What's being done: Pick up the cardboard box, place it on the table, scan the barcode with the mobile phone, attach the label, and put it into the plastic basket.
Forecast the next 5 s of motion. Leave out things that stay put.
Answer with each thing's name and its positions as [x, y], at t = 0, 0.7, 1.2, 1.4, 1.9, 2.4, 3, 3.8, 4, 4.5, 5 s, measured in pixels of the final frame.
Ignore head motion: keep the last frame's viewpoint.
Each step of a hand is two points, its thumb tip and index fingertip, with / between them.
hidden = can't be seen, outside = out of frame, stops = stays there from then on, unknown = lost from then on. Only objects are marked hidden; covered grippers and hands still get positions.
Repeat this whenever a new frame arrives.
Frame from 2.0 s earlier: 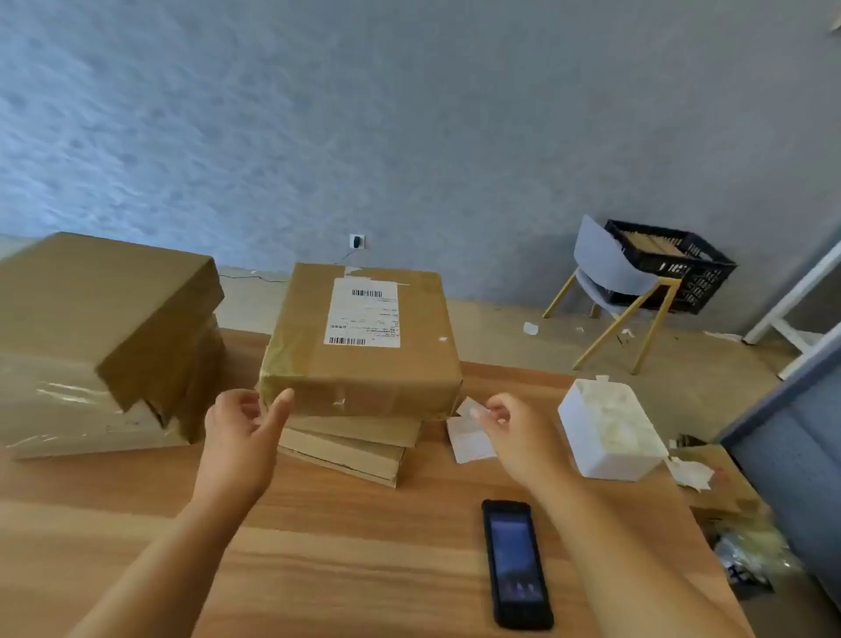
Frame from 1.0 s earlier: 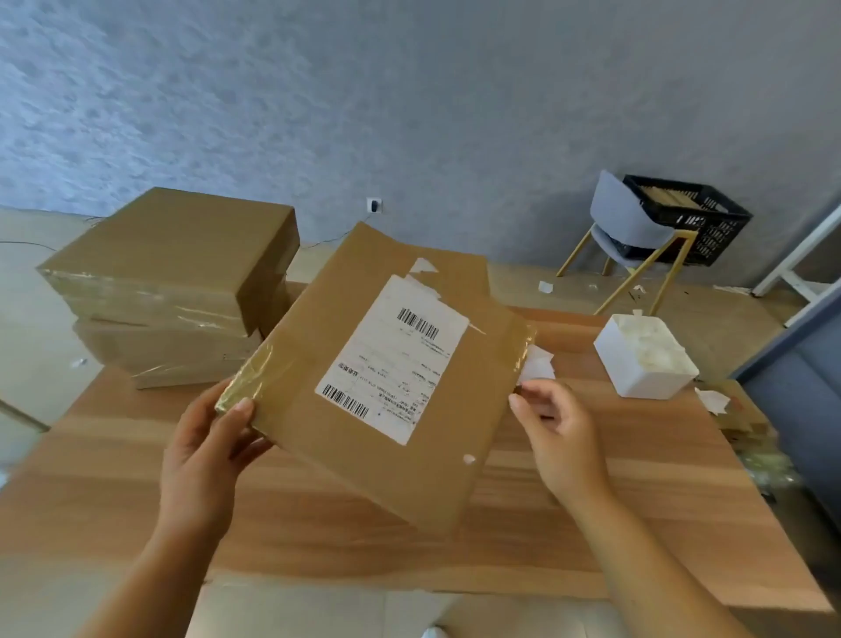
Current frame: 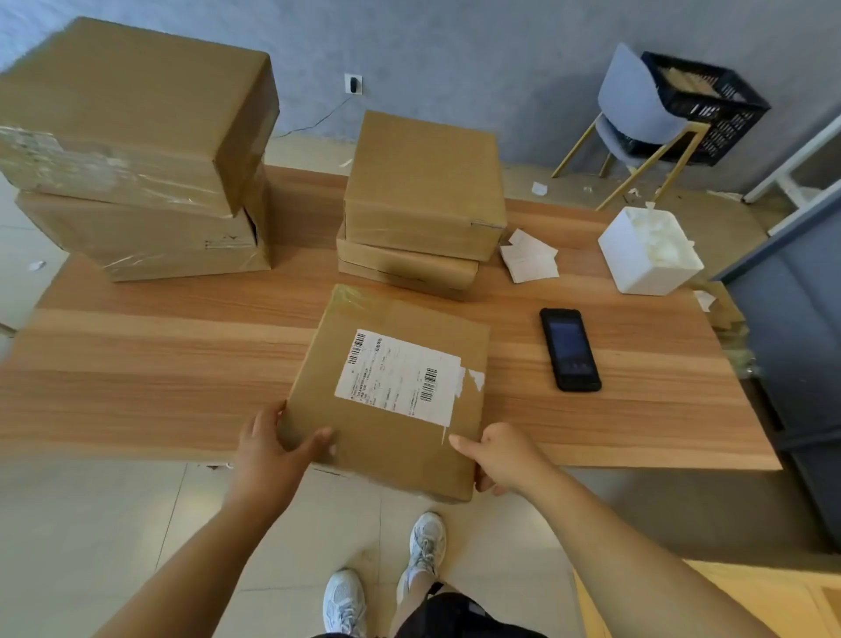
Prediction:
taped cardboard box with shipping label: [390, 391] [410, 391] [439, 369] [447, 367] [435, 368] stops
black mobile phone: [570, 349] [570, 349] [570, 349] [570, 349] [569, 345] [579, 337] [564, 392] [598, 380] [608, 386] [594, 361] [597, 359]
left hand: [329, 430]/[292, 403] [345, 417]/[330, 397] [374, 374]/[366, 348] [410, 372]/[403, 359] [456, 365]/[440, 333] [445, 379]/[435, 351] [406, 424]/[387, 385] [434, 398]/[420, 371] [463, 372]/[452, 348] [483, 354]/[473, 330] [482, 319]/[472, 302]
right hand: [448, 436]/[470, 460] [480, 403]/[495, 372] [519, 408]/[513, 396] [564, 369]/[557, 372] [539, 358]/[586, 338] [554, 360]/[583, 332] [586, 428]/[559, 371] [587, 417]/[600, 374] [585, 405]/[609, 385] [564, 375]/[599, 363] [560, 277]/[567, 277]

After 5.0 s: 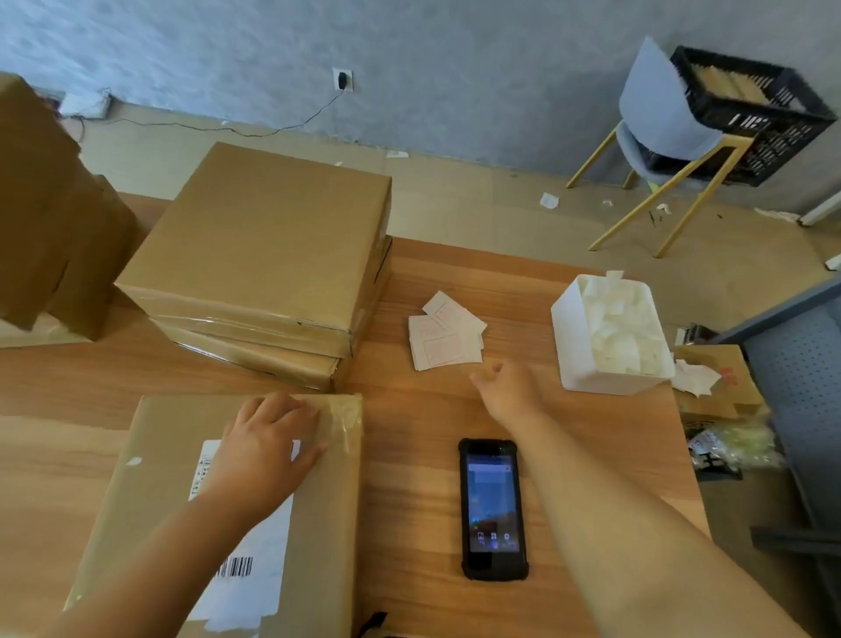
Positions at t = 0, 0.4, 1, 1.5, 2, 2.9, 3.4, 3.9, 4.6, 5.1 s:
white adhesive label with red print: [445, 345] [446, 348] [462, 348] [368, 413] [232, 554] [251, 619] [255, 636] [228, 599] [185, 593] [363, 512]
left hand: [318, 450]/[312, 421] [335, 419]/[316, 420] [332, 436]/[312, 421] [275, 477]/[278, 457] [209, 533]/[207, 545] [182, 555]/[182, 576] [185, 573]/[190, 602] [185, 566]/[175, 600] [177, 568]/[170, 601] [186, 503]/[181, 515]
right hand: [474, 369]/[491, 364] [461, 354]/[472, 355] [492, 348]/[492, 347] [404, 419]/[400, 410] [268, 501]/[273, 493] [253, 543]/[242, 541] [261, 555]/[249, 550] [252, 533]/[285, 499] [238, 551]/[213, 569] [419, 519]/[408, 516]

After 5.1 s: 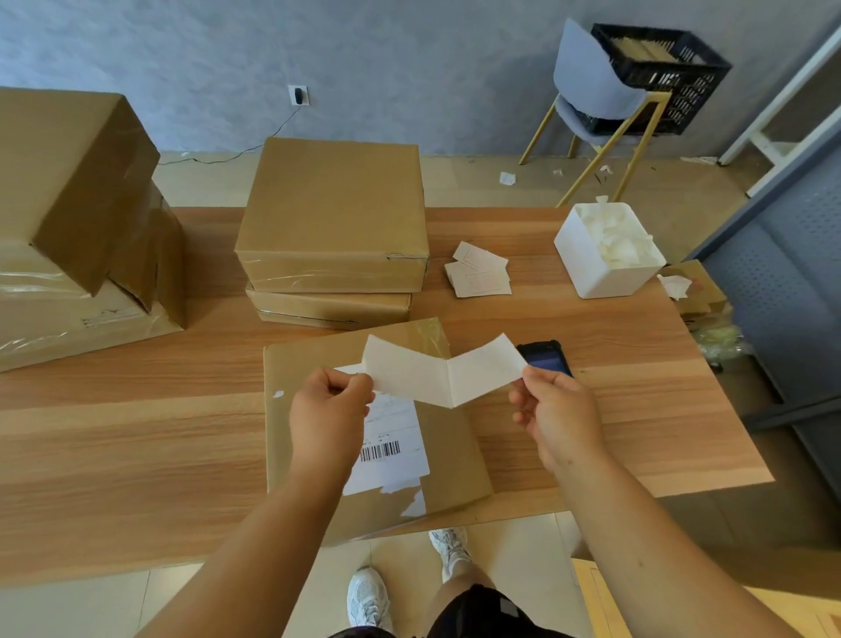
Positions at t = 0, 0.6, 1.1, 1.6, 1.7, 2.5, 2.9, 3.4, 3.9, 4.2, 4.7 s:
white adhesive label with red print: [486, 370] [621, 325] [688, 275] [686, 280] [677, 285] [492, 369] [372, 408] [317, 367] [314, 353] stops
label backing paper: [407, 372] [540, 299] [649, 232] [640, 243] [640, 243] hidden hidden hidden hidden hidden hidden
left hand: [358, 385]/[360, 391] [536, 309]/[539, 305] [636, 216]/[638, 214] [625, 244]/[623, 231] [625, 252]/[624, 241] [451, 359]/[447, 353] [320, 420]/[315, 411] [272, 372]/[277, 360] [274, 360]/[280, 346] stops
right hand: [524, 372]/[516, 371] [632, 313]/[631, 320] [700, 270]/[703, 275] [698, 280]/[703, 283] [689, 287]/[692, 290] [516, 361]/[513, 349] [404, 399]/[406, 370] [349, 357]/[345, 351] [341, 341]/[337, 338] [344, 342]/[336, 340] [338, 348]/[326, 328]

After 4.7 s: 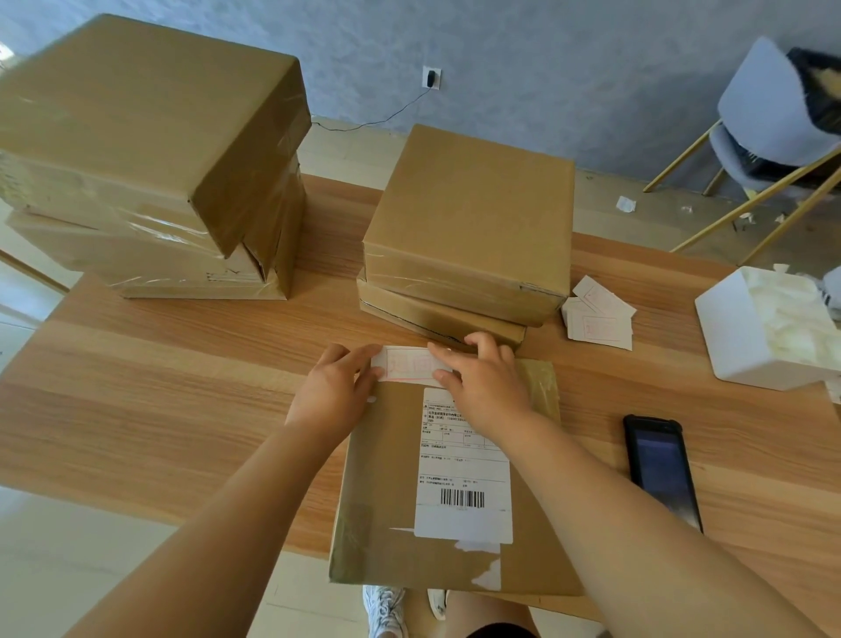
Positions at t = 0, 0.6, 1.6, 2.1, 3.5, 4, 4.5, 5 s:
taped cardboard box with shipping label: [453, 471] [453, 471] [457, 476] [428, 484] outside outside outside outside
white adhesive label with red print: [409, 366] [417, 368] [414, 371] [354, 386] outside outside outside outside
left hand: [375, 365]/[377, 341] [378, 362]/[397, 340] [357, 422]/[347, 397] [309, 464]/[306, 446] outside outside outside outside
right hand: [437, 368]/[429, 341] [440, 366]/[423, 343] [549, 425]/[582, 395] [513, 403]/[510, 384] outside outside outside outside

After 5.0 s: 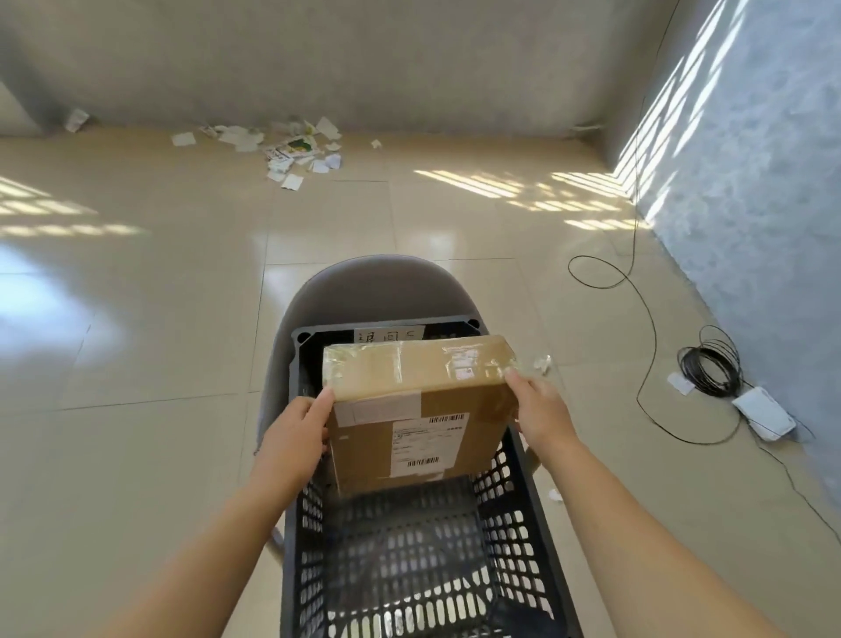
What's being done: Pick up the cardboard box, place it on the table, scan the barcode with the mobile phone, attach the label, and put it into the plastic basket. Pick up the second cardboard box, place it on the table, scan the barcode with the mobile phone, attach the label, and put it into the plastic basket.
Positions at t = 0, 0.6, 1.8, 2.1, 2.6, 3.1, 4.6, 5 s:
taped cardboard box with shipping label: [419, 410] [400, 373] [387, 385] [387, 385] hidden hidden hidden hidden
white adhesive label with red print: [377, 409] [370, 396] [357, 405] [357, 405] hidden hidden hidden hidden
left hand: [327, 384]/[336, 408] [335, 384]/[327, 377] [313, 482]/[303, 477] outside unknown
right hand: [507, 365]/[499, 378] [457, 372]/[463, 372] [443, 581]/[468, 571] outside unknown

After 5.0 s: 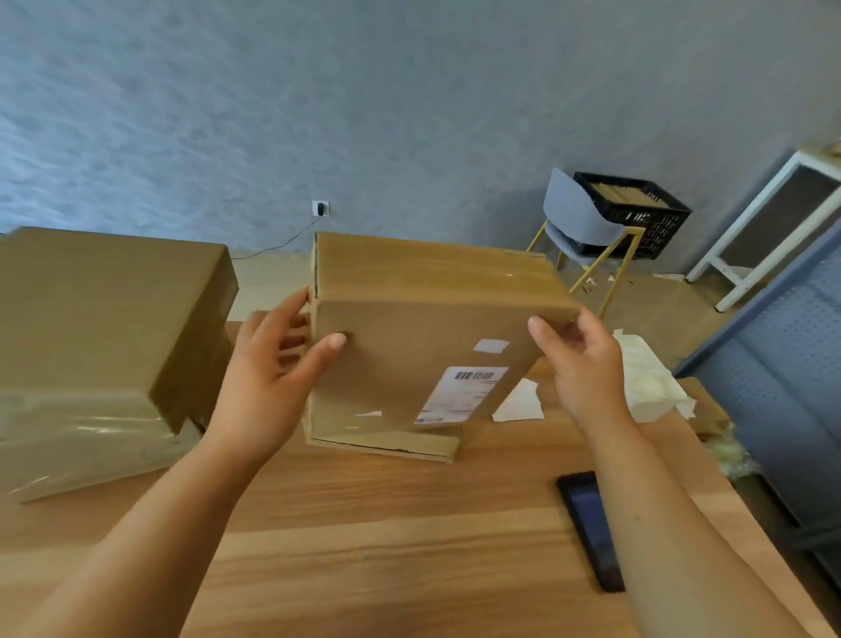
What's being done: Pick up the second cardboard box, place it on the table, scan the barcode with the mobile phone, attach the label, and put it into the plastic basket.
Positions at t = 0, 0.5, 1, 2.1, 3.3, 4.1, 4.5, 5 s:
cardboard box with shipping label and small white sticker: [427, 332] outside outside [369, 637] [449, 592] stops
black mobile phone: [594, 529] [594, 529] [594, 529] [594, 529] [594, 529] [592, 527] [566, 547] outside
left hand: [335, 339]/[312, 282] [269, 577]/[247, 536] outside/[288, 565] outside/[258, 606] [467, 595]/[459, 556] [493, 586]/[484, 541] outside/[376, 596] outside/[351, 582]
right hand: [530, 321]/[535, 305] [461, 505]/[471, 503] [447, 615]/[450, 509] [419, 615]/[426, 538] [593, 563]/[594, 545] [575, 558]/[605, 508] [567, 612]/[571, 509] outside/[552, 623]

